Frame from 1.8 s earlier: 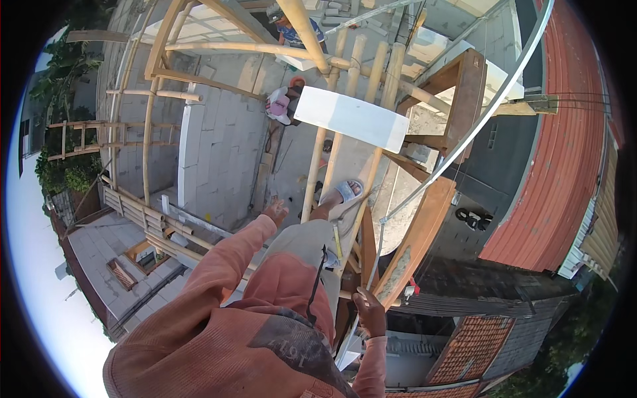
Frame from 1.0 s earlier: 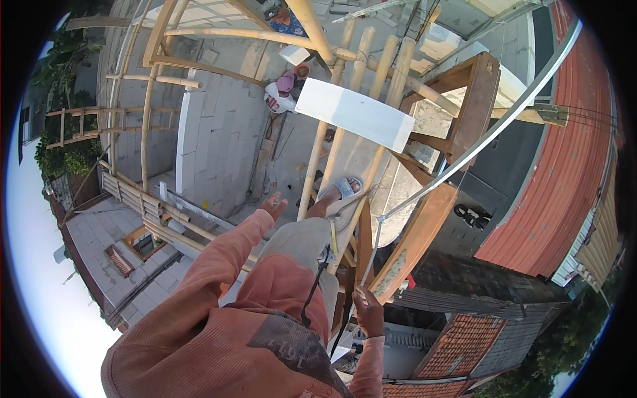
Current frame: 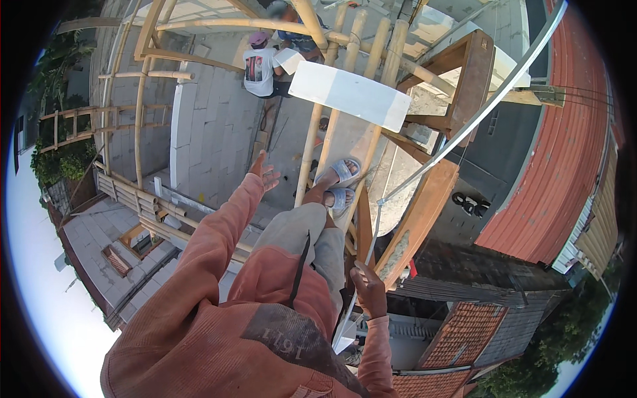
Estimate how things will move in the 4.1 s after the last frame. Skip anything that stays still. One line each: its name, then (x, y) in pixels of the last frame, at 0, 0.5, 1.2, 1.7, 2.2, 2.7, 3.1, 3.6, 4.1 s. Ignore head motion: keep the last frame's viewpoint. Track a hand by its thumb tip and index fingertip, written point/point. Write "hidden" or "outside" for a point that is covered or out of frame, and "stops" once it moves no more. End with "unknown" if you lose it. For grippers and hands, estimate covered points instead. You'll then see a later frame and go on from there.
white aerated concrete block: (290, 61) (290, 61) (290, 61) (296, 56) (327, 83) (323, 97) (337, 136) (362, 184) (360, 196)
right hand: (353, 271)/(357, 262) (354, 260)/(359, 250) (332, 124)/(338, 121) (337, 113)/(343, 114) (355, 92)/(362, 103) (319, 125)/(332, 124) (331, 166)/(329, 167) (355, 215)/(343, 208) (351, 217)/(333, 210)

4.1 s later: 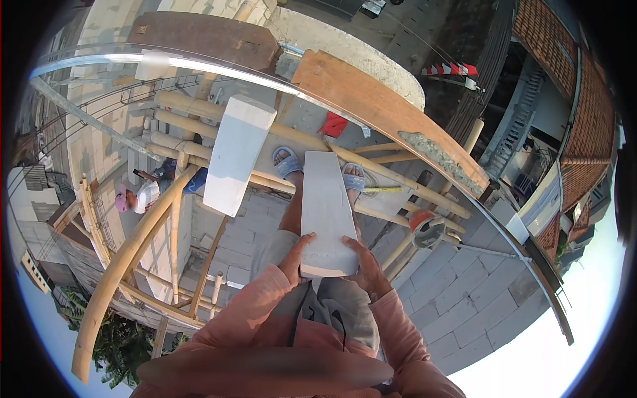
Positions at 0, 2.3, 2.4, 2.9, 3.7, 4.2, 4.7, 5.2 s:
white aerated concrete block: (326, 214) (265, 190) (258, 187) (255, 185) (281, 192) (259, 185) (263, 181) (302, 191)
mason's trowel with wooden handle: (432, 239) (432, 239) (432, 239) (433, 240) (434, 242) (430, 238) (427, 242) (443, 258)
left hand: (313, 231)/(322, 235) (239, 224)/(246, 223) (224, 224)/(234, 222) (229, 228)/(236, 232) (274, 236)/(275, 237) (235, 238)/(236, 237) (242, 232)/(243, 234) (304, 223)/(302, 225)
right hand: (347, 236)/(341, 236) (401, 259)/(399, 258) (400, 257)/(400, 256) (406, 241)/(412, 241) (413, 244)/(405, 245) (407, 236)/(401, 240) (398, 243)/(395, 245) (413, 254)/(408, 255)

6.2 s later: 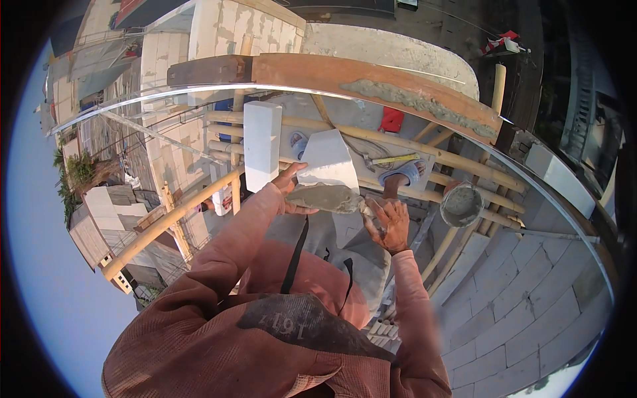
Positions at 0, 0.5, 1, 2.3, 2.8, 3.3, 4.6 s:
white aerated concrete block: (326, 165) (309, 163) (305, 156) (303, 157) (313, 151) (307, 157) (327, 161)
mason's trowel with wooden handle: (340, 201) (324, 194) (341, 184) (350, 216) (307, 205) (373, 211) (431, 185)
left hand: (305, 159)/(315, 176) (276, 164)/(292, 182) (275, 155)/(290, 172) (277, 153)/(292, 170) (286, 147)/(303, 166) (276, 145)/(295, 166) (299, 155)/(312, 177)
right hand: (368, 217)/(370, 197) (355, 196)/(344, 178) (384, 196)/(375, 171) (367, 226)/(365, 249) (318, 224)/(323, 237) (380, 233)/(386, 234) (349, 178)/(367, 148)

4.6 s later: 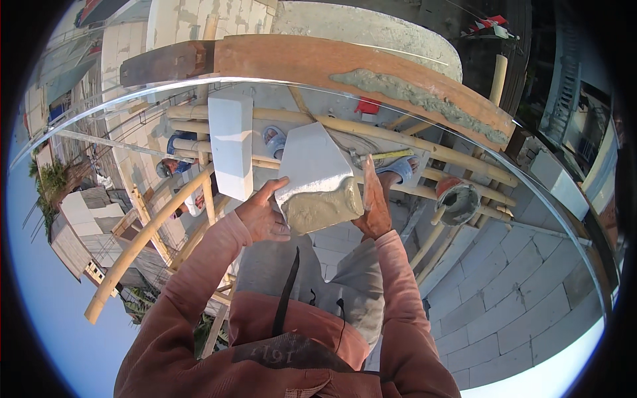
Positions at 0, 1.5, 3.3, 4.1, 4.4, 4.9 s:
white aerated concrete block: (317, 177) (350, 180) (375, 217) (515, 133) (505, 127) (504, 131)
left hand: (281, 175)/(297, 196) (309, 185)/(310, 145) (283, 221)/(302, 176) (443, 105)/(501, 62) (443, 89)/(490, 63) (451, 104)/(494, 80)
right hand: (344, 197)/(366, 159) (375, 235)/(381, 218) (406, 249)/(387, 225) (538, 174)/(553, 125) (531, 167)/(542, 131) (528, 168)/(535, 137)

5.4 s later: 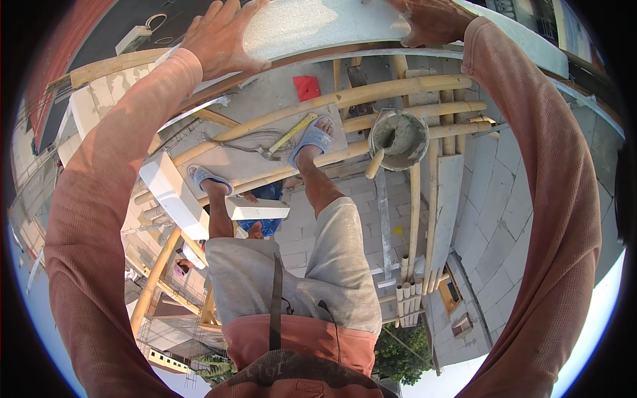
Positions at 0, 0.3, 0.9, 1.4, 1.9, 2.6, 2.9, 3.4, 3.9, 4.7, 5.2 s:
white aerated concrete block: (320, 22) (317, 23) (359, 23) (339, 24) (337, 28) (327, 27) (345, 23) (366, 22) (342, 24) (312, 29) (314, 29)
left hand: (257, 59)/outside (249, 59)/outside (258, 59)/(256, 6) (269, 32)/(259, 16) (281, 39)/(276, 17) (276, 34)/(282, 13) (368, 12)/outside (395, 15)/outside (389, 12)/outside (247, 46)/(255, 19) (249, 43)/(254, 17)
right hand: (404, 32)/outside (405, 34)/outside (443, 89)/(439, 82) (433, 51)/(425, 42) (432, 66)/(426, 58) (356, 46)/(346, 40) (360, 49)/(344, 42) (366, 45)/(350, 44) (361, 49)/(347, 47) (339, 50)/(324, 45) unknown

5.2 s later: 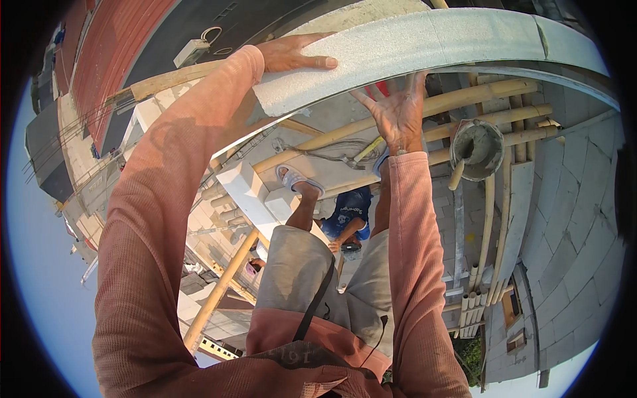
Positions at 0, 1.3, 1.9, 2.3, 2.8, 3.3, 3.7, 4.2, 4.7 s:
left hand: (340, 65)/(333, 33) (340, 64)/(336, 33) (339, 62)/(335, 35) (338, 62)/(335, 34) (330, 66)/(325, 40) (347, 67)/(345, 38) stops

